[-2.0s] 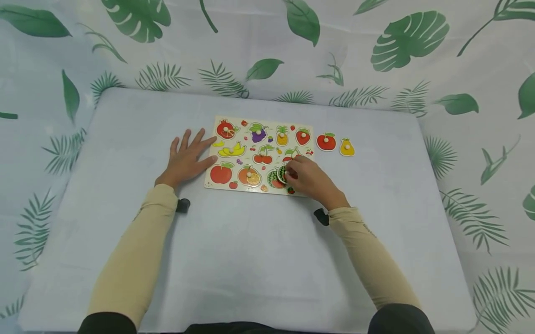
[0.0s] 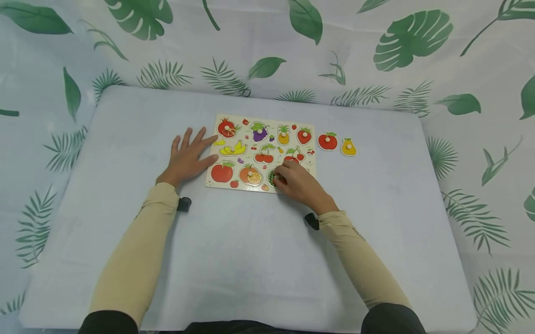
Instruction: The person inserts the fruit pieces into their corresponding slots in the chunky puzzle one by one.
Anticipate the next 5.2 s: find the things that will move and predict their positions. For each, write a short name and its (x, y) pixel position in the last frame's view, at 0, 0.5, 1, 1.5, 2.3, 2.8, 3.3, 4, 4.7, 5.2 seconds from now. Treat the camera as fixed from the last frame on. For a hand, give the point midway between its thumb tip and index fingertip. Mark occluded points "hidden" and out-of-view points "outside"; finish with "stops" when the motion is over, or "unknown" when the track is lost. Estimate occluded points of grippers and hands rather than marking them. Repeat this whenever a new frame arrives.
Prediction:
yellow pear puzzle piece: (349, 147) (349, 147) (349, 147) (349, 147) (347, 147) (346, 147) (339, 152) (313, 170) (304, 182) (304, 181)
right hand: (284, 179) (296, 172) (336, 150) (361, 140) (355, 147) (356, 148) (347, 152) (321, 171) (309, 182) (308, 182)

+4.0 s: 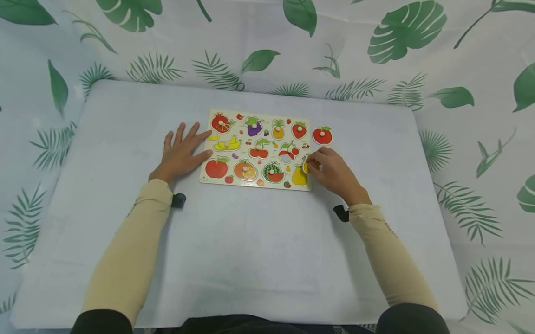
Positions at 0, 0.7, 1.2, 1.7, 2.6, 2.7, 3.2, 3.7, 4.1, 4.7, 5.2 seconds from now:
yellow pear puzzle piece: (308, 165) (299, 177) stops
red apple puzzle piece: (323, 135) (323, 135) (323, 135) (323, 135) (323, 135) (323, 135) (321, 135) (321, 136) (317, 131) (263, 145) (220, 163)
right hand: (316, 166) (304, 177) (304, 177) (304, 176) (335, 130) (335, 129) (328, 135) (328, 135) (324, 131) (271, 145) (229, 161)

